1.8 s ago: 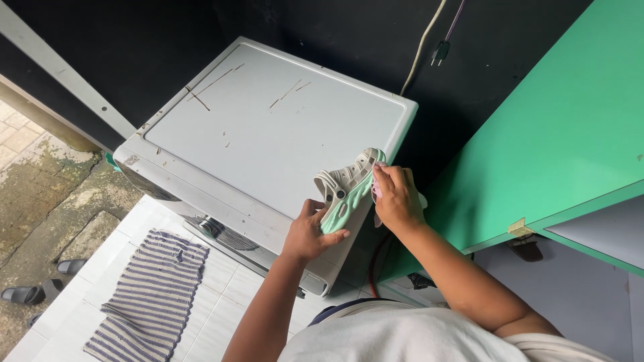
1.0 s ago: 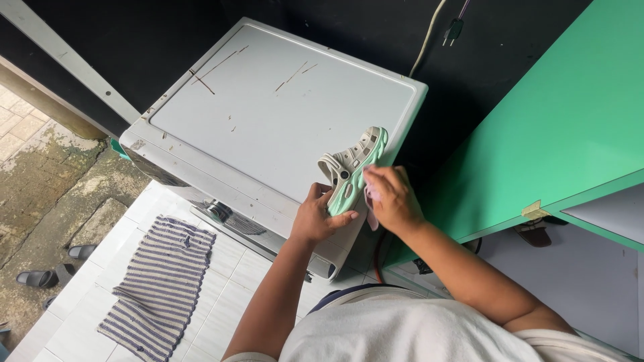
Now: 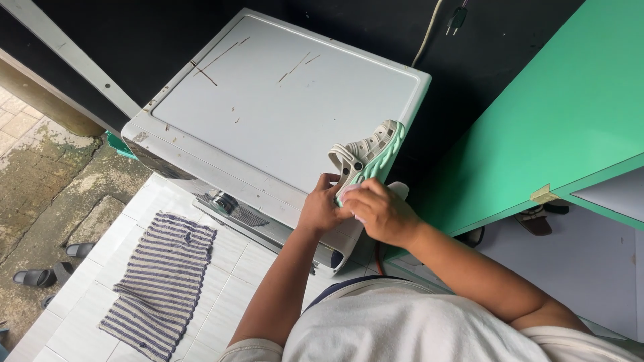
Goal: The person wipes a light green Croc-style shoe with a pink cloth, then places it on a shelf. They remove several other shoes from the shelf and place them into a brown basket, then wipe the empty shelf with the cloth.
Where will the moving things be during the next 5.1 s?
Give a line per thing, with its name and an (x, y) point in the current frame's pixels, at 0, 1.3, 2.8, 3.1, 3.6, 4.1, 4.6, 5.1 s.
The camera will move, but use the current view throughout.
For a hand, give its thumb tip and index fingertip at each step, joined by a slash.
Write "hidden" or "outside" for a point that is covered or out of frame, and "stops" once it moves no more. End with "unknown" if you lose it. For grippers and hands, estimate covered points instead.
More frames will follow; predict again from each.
white and mint green clog: (367, 158) (371, 162) (363, 160) (364, 161) (365, 160) (349, 171) (338, 169) (363, 180)
pink cloth: (353, 196) (359, 218) (385, 165) (375, 177) (388, 164) (408, 214) (395, 210) (408, 207)
left hand: (360, 207)/(348, 192) (363, 211)/(349, 190) (363, 206)/(348, 194) (362, 206)/(347, 193) (363, 206)/(349, 193) (315, 209)/(324, 174) (349, 183)/(331, 165) (339, 174)/(345, 151)
right hand: (353, 205)/(346, 207) (363, 209)/(350, 217) (389, 157)/(381, 147) (380, 173)/(372, 162) (392, 158)/(384, 149) (407, 195)/(391, 181) (393, 193)/(381, 179) (421, 194)/(411, 175)

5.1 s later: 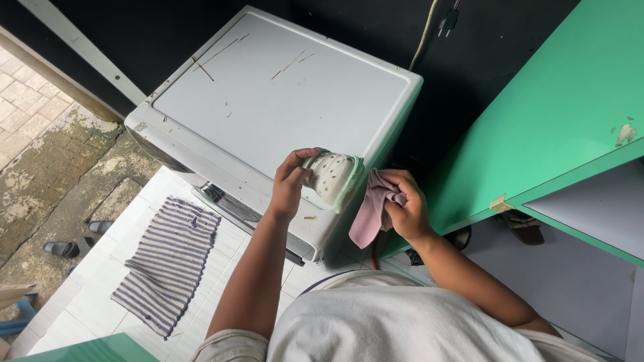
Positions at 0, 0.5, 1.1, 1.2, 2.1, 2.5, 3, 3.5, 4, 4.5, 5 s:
white and mint green clog: (333, 179) (311, 188) (324, 187) (334, 175) (324, 167) (322, 184) (319, 184) (310, 187) (302, 189) (291, 196) (315, 173)
pink cloth: (373, 207) (342, 201) (352, 192) (339, 214) (334, 206) (354, 201) (351, 205) (338, 205) (327, 209) (335, 220) (342, 210)
left hand: (309, 172)/(317, 150) (272, 163)/(294, 159) (351, 230)/(330, 161) (350, 224)/(336, 156) (352, 223)/(347, 163) (342, 223)/(336, 165) (338, 221)/(334, 167) (327, 225)/(319, 170) (317, 227)/(307, 172) (278, 216)/(277, 182) (300, 213)/(291, 189)
right hand: (387, 195)/(377, 176) (346, 189)/(332, 177) (357, 182)/(340, 177) (336, 203)/(319, 205) (335, 192)/(321, 200) (354, 183)/(335, 185) (352, 188)/(332, 189) (345, 190)/(324, 190) (329, 195)/(309, 194) (338, 198)/(325, 190) (340, 191)/(324, 183)

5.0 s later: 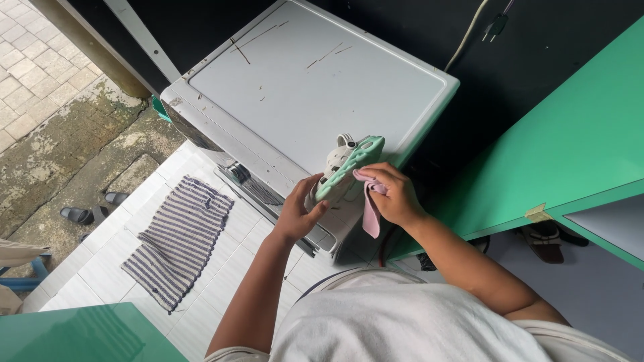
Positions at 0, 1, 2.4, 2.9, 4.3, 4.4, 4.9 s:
white and mint green clog: (347, 164) (351, 163) (358, 163) (362, 167) stops
pink cloth: (371, 203) (359, 201) (380, 191) (395, 175) (390, 174) (382, 197) (391, 182)
left hand: (329, 202)/(321, 178) (350, 200)/(343, 166) (355, 199)/(345, 165) stops
right hand: (371, 184)/(357, 174) (356, 188)/(342, 191) (380, 182)/(365, 180) (395, 167)/(382, 162) (390, 167)/(378, 158) (381, 180)/(368, 172) (392, 172)/(379, 164)

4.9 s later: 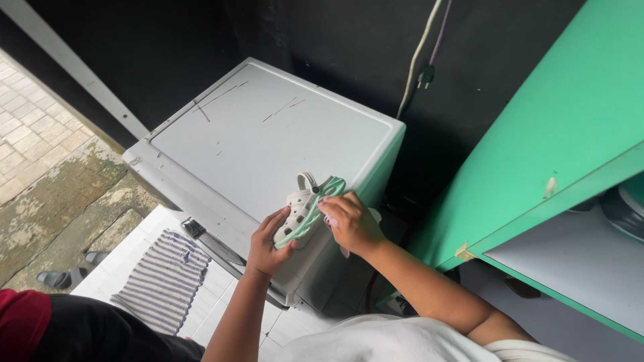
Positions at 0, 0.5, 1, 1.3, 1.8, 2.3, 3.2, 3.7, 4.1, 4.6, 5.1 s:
pink cloth: (333, 224) (344, 210) (340, 203) (330, 219) (339, 212) (334, 217) (329, 246) (337, 234) (331, 245) (318, 228) (320, 226)
left hand: (300, 244)/(289, 208) (299, 247)/(288, 208) (301, 248)/(292, 209) (304, 250)/(294, 209) (306, 252)/(296, 210) (303, 247)/(292, 206) (306, 253)/(294, 210) (308, 256)/(287, 202) (309, 254)/(291, 202) (302, 247)/(288, 204) (301, 247)/(287, 204)
right hand: (334, 214)/(320, 208) (346, 200)/(335, 192) (343, 195)/(336, 186) (330, 210)/(324, 199) (340, 206)/(332, 195) (336, 211)/(328, 197) (323, 229)/(310, 223) (326, 205)/(326, 180) (326, 230)/(309, 208) (319, 219)/(305, 215) (321, 214)/(309, 212)

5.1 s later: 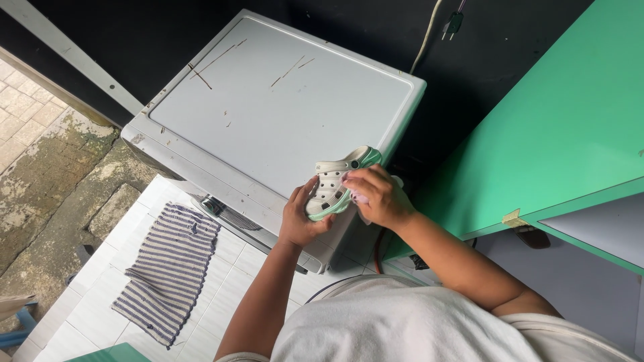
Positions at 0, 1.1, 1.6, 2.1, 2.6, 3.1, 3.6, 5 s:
white and mint green clog: (338, 182) (339, 182) (341, 181) (343, 181) (338, 183) (349, 193) (349, 185) (329, 200)
pink cloth: (358, 199) (369, 190) (382, 178) (377, 202) (361, 218) (373, 191) (367, 209) (360, 215)
left hand: (335, 220)/(315, 176) (333, 218)/(313, 174) (333, 220)/(304, 170) (351, 218)/(335, 161) (356, 213)/(344, 148) (371, 219)/(356, 165) (370, 219)/(355, 155) (342, 227)/(336, 176)
right hand: (358, 187)/(345, 185) (372, 173)/(364, 166) (385, 156)/(376, 138) (379, 182)/(364, 154) (358, 204)/(344, 187) (368, 163)/(357, 160) (356, 197)/(345, 202) (363, 186)/(350, 180)

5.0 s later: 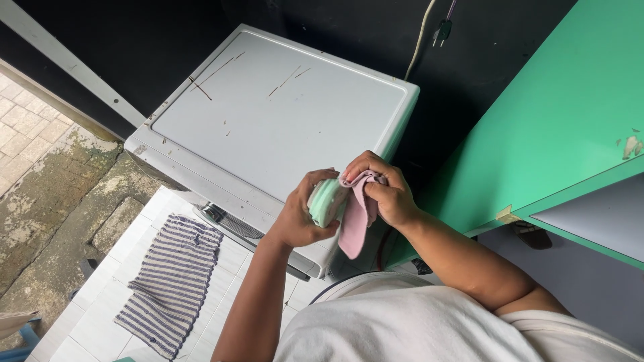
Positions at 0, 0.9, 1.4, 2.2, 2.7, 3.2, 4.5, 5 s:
white and mint green clog: (327, 201) (307, 210) (299, 221) (310, 226) (324, 217) (556, 339) outside outside
pink cloth: (357, 214) (342, 222) (332, 241) (362, 233) (400, 288) outside outside outside
left hand: (340, 227)/(333, 177) (318, 236)/(310, 193) (308, 253)/(300, 213) (311, 259)/(309, 220) (321, 252)/(326, 203) outside/(581, 353) outside (457, 318)/(458, 284)
right hand: (360, 186)/(347, 180) (344, 199)/(329, 192) (330, 218)/(317, 212) (357, 207)/(347, 201) (371, 279)/(359, 229) outside/(580, 318) outside (499, 329)/(500, 309)

